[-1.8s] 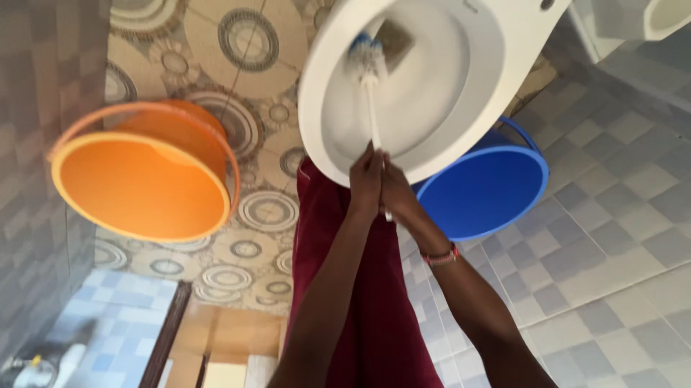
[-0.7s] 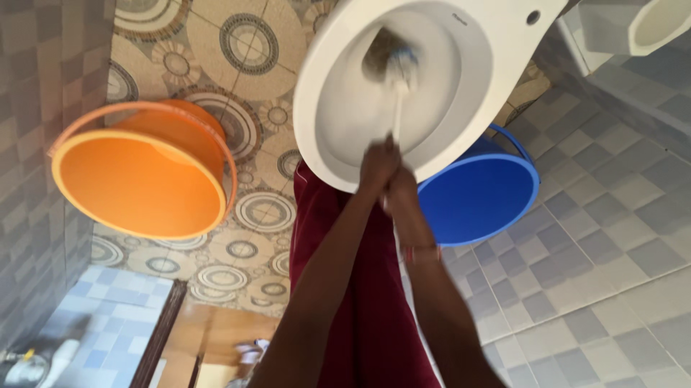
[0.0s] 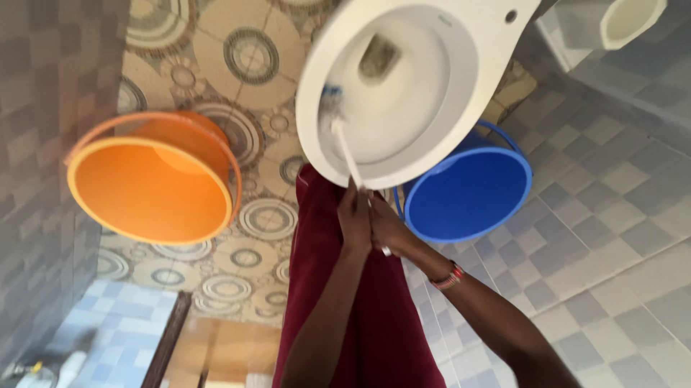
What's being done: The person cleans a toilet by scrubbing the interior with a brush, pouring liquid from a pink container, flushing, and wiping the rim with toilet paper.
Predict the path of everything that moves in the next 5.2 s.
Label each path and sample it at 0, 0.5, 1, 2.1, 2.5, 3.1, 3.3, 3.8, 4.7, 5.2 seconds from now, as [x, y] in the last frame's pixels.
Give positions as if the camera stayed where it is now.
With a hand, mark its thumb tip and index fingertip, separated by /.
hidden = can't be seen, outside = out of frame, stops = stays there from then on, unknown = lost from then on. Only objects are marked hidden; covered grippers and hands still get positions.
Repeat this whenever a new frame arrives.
white toilet brush with blue-tipped bristles: [347, 151] [347, 142] [436, 126] [420, 130] [452, 62] [399, 49] [441, 61] [431, 54] [412, 55] [356, 101]
left hand: [364, 191]/[360, 175] [366, 184]/[366, 173] [455, 161]/[459, 161] [414, 186]/[405, 154] [427, 116]/[430, 102] [395, 109]/[402, 106] [410, 110]/[416, 97] [413, 107]/[415, 79] [402, 118]/[401, 90] [390, 135]/[376, 114]
right hand: [363, 209]/[358, 214] [374, 211]/[370, 197] [451, 189]/[455, 191] [401, 199]/[387, 193] [398, 137]/[397, 126] [370, 132]/[375, 121] [384, 130]/[392, 115] [388, 129]/[396, 115] [394, 132]/[384, 128] [389, 166]/[399, 144]

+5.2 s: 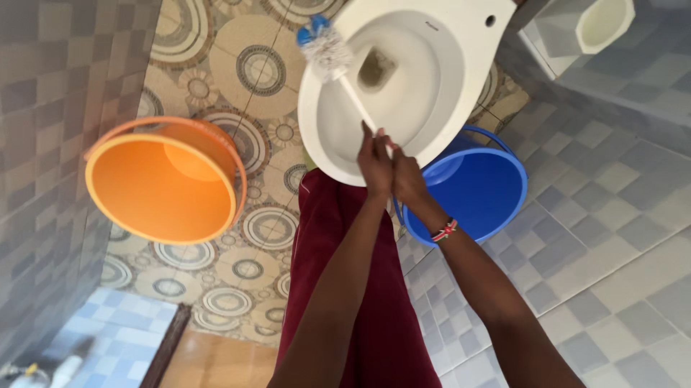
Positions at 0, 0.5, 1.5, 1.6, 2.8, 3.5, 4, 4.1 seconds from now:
white toilet brush with blue-tipped bristles: [356, 101] [341, 143] [416, 64] [449, 66] [456, 167] [378, 191] [365, 171] [369, 181]
left hand: [386, 131]/[374, 112] [380, 158]/[362, 147] [432, 112]/[412, 88] [464, 110]/[449, 85] [461, 206]/[456, 188] [387, 225]/[383, 203] [362, 207]/[364, 198] [364, 216]/[365, 208]
right hand: [388, 163]/[397, 143] [395, 185]/[396, 168] [428, 138]/[435, 123] [455, 135]/[462, 128] [459, 222]/[460, 216] [379, 229]/[382, 227] [350, 222]/[356, 211] [351, 232]/[357, 222]

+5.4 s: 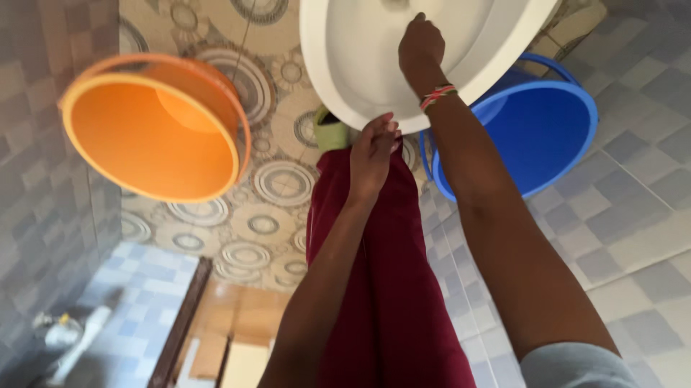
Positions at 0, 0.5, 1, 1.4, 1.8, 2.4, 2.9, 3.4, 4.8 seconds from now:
white toilet brush with blue-tipped bristles: hidden [457, 38] [400, 127] [397, 121] [403, 126] [393, 68] [377, 105] [465, 38] [395, 72]
left hand: [391, 126]/[391, 114] [416, 126]/[410, 112] [443, 168]/[448, 151] [464, 136]/[455, 134] [459, 144]/[460, 131] [411, 137]/[404, 135] [423, 140]/[419, 136] [461, 95]/[459, 94] [440, 91]/[435, 100]
right hand: [411, 35]/[416, 28] [482, 112]/[481, 70] [446, 194]/[440, 164] [513, 124]/[494, 156] [532, 118]/[512, 149] [446, 169]/[431, 172] [472, 129]/[456, 158] [414, 93]/[423, 108] [449, 84]/[437, 110]

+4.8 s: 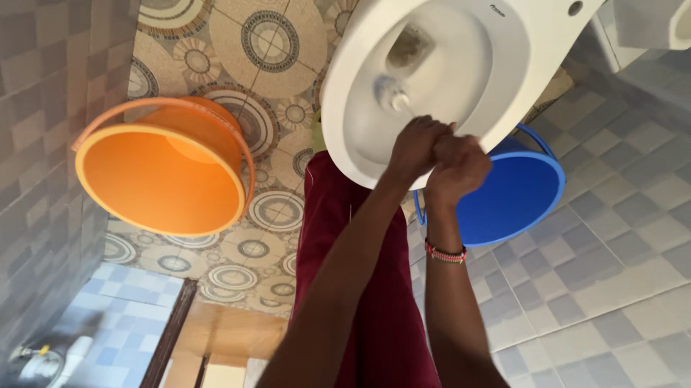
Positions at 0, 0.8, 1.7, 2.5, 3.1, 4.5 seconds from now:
white toilet brush with blue-tipped bristles: [408, 110] [394, 107] [393, 97] [454, 66] [449, 71] [394, 111]
left hand: [449, 128]/[443, 135] [408, 159]/[408, 159] [397, 143]/[406, 157] [444, 108]/[440, 132] [448, 104]/[442, 125] [417, 135]/[423, 155]
right hand: [462, 130]/[449, 151] [411, 174]/[419, 161] [401, 153]/[385, 152] [442, 125]/[437, 103] [447, 128]/[445, 102] [425, 168]/[414, 146]

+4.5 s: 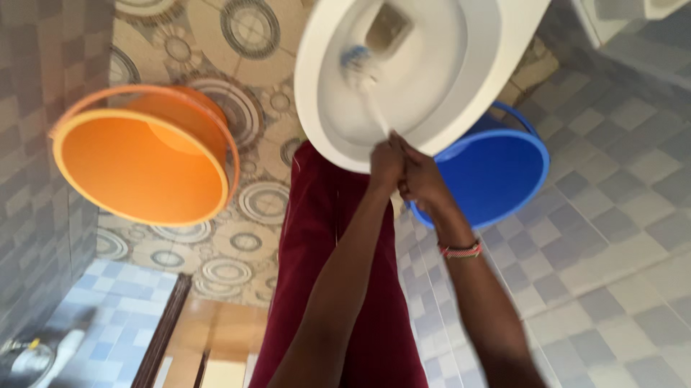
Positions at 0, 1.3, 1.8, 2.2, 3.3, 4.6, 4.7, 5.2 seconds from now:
white toilet brush with blue-tipped bristles: [376, 111] [367, 156] [434, 153] [433, 186] [355, 202] [368, 174] [388, 187] [369, 190]
left hand: [400, 134]/[407, 155] [389, 161]/[388, 186] [463, 168]/[455, 193] [492, 237]/[477, 234] [354, 250]/[347, 247] [398, 229]/[402, 222] [414, 242]/[411, 235] [424, 223]/[411, 224]
right hand: [407, 166]/[396, 144] [371, 233]/[383, 222] [446, 214]/[453, 240] [463, 256]/[464, 250] [335, 253]/[332, 251] [382, 238]/[385, 245] [394, 248]/[397, 251] [412, 238]/[420, 239]

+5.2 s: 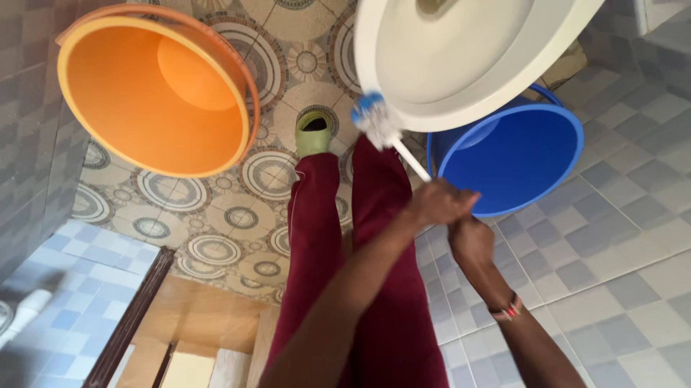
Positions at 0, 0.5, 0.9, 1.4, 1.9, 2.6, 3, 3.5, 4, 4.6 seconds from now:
white toilet brush with blue-tipped bristles: [412, 162] [388, 124] [404, 103] [456, 117] [432, 108] [416, 73] [428, 48] [493, 67] [497, 51] [444, 33]
left hand: [476, 196]/[460, 198] [461, 164]/[450, 163] [462, 157]/[441, 164] [513, 132]/[481, 148] [478, 62]/[480, 93] [472, 130]/[460, 130] [435, 123]/[424, 122] [495, 110]/[473, 118] [484, 92]/[482, 113] [442, 57]/[445, 82]
right hand: [451, 216]/[459, 218] [436, 186]/[444, 192] [434, 179]/[439, 178] [524, 173]/[505, 187] [548, 33]/[525, 74] [498, 148]/[488, 140] [423, 144]/[423, 136] [471, 143]/[464, 148] [484, 114]/[474, 114] [452, 72]/[444, 80]

